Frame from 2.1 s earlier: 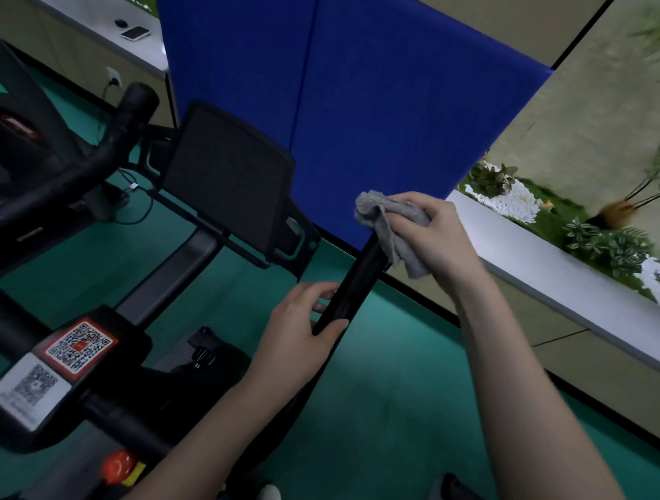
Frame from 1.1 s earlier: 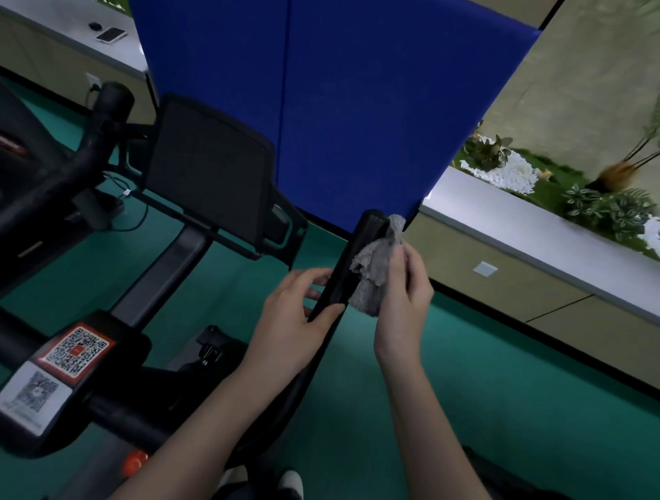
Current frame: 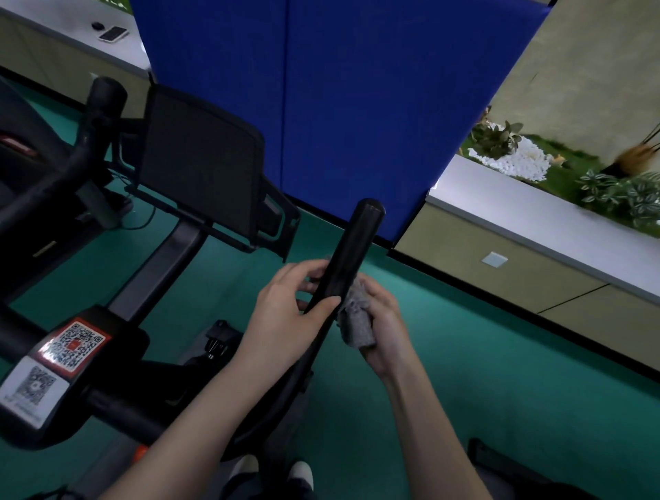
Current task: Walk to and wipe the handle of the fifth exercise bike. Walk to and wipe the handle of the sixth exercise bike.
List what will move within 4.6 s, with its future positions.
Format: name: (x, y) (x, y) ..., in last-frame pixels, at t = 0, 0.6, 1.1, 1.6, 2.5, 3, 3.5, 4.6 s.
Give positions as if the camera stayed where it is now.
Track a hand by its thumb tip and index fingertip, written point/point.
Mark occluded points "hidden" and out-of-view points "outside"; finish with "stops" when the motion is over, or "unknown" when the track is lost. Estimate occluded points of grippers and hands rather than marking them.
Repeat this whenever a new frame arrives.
grey cleaning cloth: (356, 312) (360, 319) (335, 203) (325, 256) (302, 308) (343, 326) (375, 400) (651, 487)
left hand: (335, 297)/(337, 262) (328, 308)/(322, 274) (317, 322)/(310, 291) (309, 321)/(304, 294) (302, 345)/(301, 326) (305, 350)/(306, 323) (308, 335)/(307, 301) (515, 435)/(494, 391)
right hand: (345, 293)/(335, 274) (354, 308)/(350, 297) (360, 207)/(342, 203) (339, 245)/(325, 247) (306, 300)/(278, 290) (350, 331)/(333, 300) (374, 396)/(375, 372) (645, 487)/(651, 472)

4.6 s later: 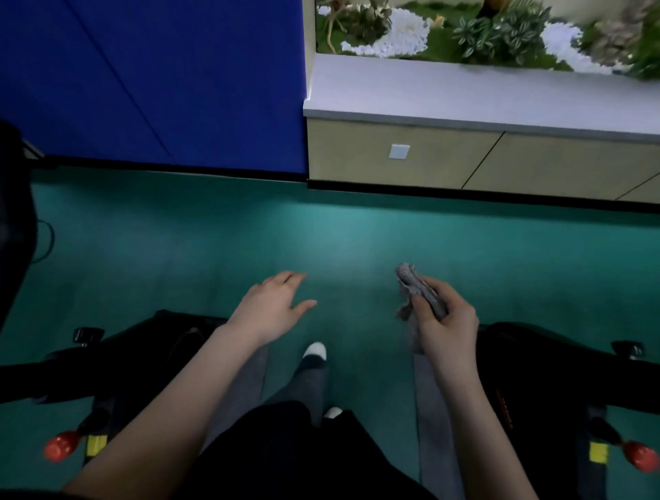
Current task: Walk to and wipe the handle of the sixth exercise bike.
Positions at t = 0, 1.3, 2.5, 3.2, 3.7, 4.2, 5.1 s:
grey cleaning cloth: (415, 294) (307, 57) (103, 26) (24, 16) outside outside outside
left hand: (315, 299)/(304, 269) (261, 112)/(246, 117) (106, 85)/(94, 99) (37, 67)/(26, 85) outside outside outside
right hand: (413, 296)/(411, 281) (308, 60)/(296, 49) (103, 26)/(88, 23) (22, 15)/(7, 14) outside outside outside

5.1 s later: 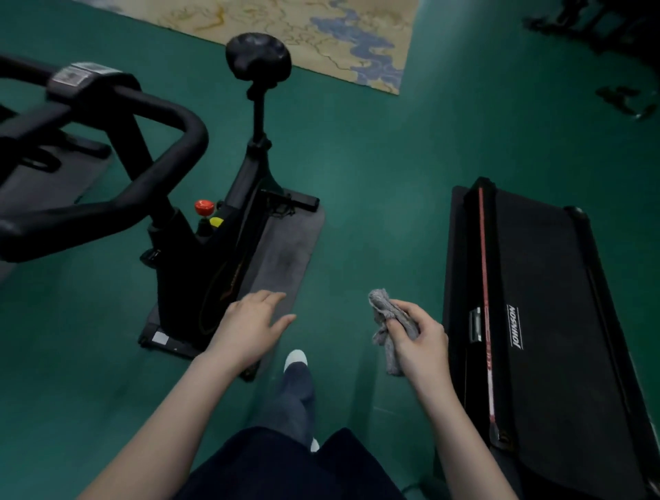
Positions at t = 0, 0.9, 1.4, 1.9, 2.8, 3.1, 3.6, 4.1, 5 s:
grey cleaning cloth: (390, 325) (333, 163) (298, 116) (161, 87) (3, 223) outside (59, 210) (67, 207) (124, 187)
left hand: (294, 311)/(284, 286) (277, 205)/(259, 198) (261, 214)/(231, 221) (156, 245)/(116, 263) (69, 226)/(37, 235) (71, 232)/(35, 257) (68, 228)/(24, 248) (77, 238)/(47, 243) (136, 216)/(116, 219)
right hand: (387, 320)/(384, 305) (330, 165)/(321, 152) (297, 122)/(290, 109) (157, 89)/(128, 83) outside outside (43, 209)/(20, 234) (91, 184)/(56, 203) (121, 183)/(118, 189)

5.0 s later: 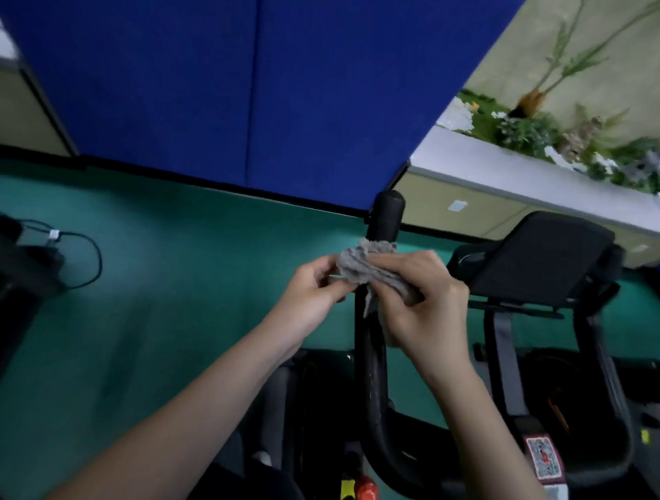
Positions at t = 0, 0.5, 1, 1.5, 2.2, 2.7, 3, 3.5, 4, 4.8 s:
grey cleaning cloth: (371, 268) (356, 261) (340, 271) (368, 254) (413, 204) (406, 227) (396, 239) (382, 283) (401, 330) (379, 322)
left hand: (359, 278)/(366, 262) (372, 292)/(369, 276) (367, 310)/(366, 296) (360, 303)/(363, 289) (376, 265)/(376, 233) (371, 266)/(377, 233) (373, 266)/(376, 233) (374, 264)/(378, 215) (361, 288)/(388, 263) (361, 287)/(393, 259)
right hand: (377, 274)/(371, 258) (363, 257)/(347, 239) (350, 273)/(328, 263) (379, 257)/(368, 241) (425, 208)/(427, 190) (414, 223)/(412, 208) (402, 220)/(385, 202) (392, 252)/(377, 239) (410, 319)/(403, 299) (387, 334)/(378, 300)

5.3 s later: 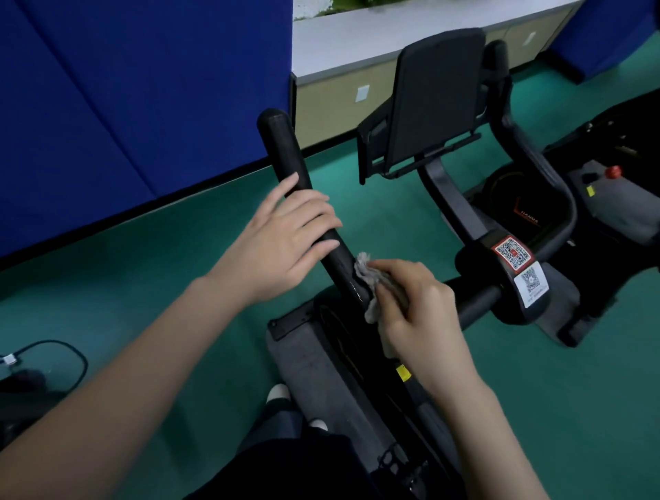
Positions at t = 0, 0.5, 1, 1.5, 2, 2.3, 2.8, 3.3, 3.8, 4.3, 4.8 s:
grey cleaning cloth: (375, 287) (372, 301) (389, 298) (377, 287) (379, 291) (370, 278) (319, 348) (300, 289) (296, 288) (380, 372) (420, 353)
left hand: (337, 237)/(335, 225) (335, 228)/(337, 225) (339, 219)/(330, 214) (330, 209)/(320, 212) (329, 209)/(317, 214) (329, 206)/(317, 213) (331, 203)/(319, 210) (329, 202)/(319, 207) (330, 203)/(319, 207) (330, 201)/(319, 207) (369, 277)/(368, 271)
right hand: (380, 286)/(365, 267) (395, 314)/(368, 287) (407, 327)/(390, 295) (386, 312)/(380, 281) (369, 272)/(355, 263) (361, 257)/(349, 252) (326, 345)/(334, 326) (315, 276)/(315, 274) (310, 270)/(310, 271) (391, 366)/(408, 358) (428, 352)/(457, 347)

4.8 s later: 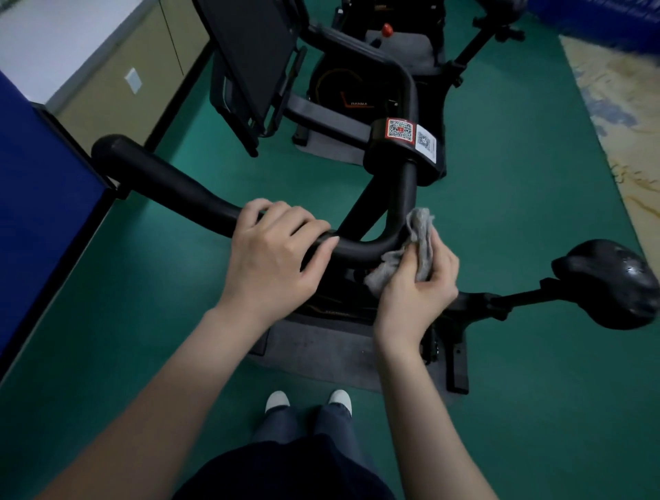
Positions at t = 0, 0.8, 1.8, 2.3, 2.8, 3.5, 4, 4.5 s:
grey cleaning cloth: (407, 250) (356, 234) (397, 188) (413, 178) (428, 203) (396, 279) (397, 166) (385, 219)
left hand: (332, 228)/(323, 225) (330, 229)/(320, 227) (392, 229)/(374, 231) (397, 223)/(384, 237) (393, 225)/(383, 238) (390, 221)/(379, 236) (393, 224)/(380, 237) (384, 231)/(361, 234)
right hand: (412, 245)/(426, 224) (358, 229)/(335, 223) (417, 190)/(393, 183) (425, 185)/(414, 171) (428, 201)/(429, 183) (399, 252)/(390, 244) (409, 161)/(388, 158) (381, 216)/(363, 231)

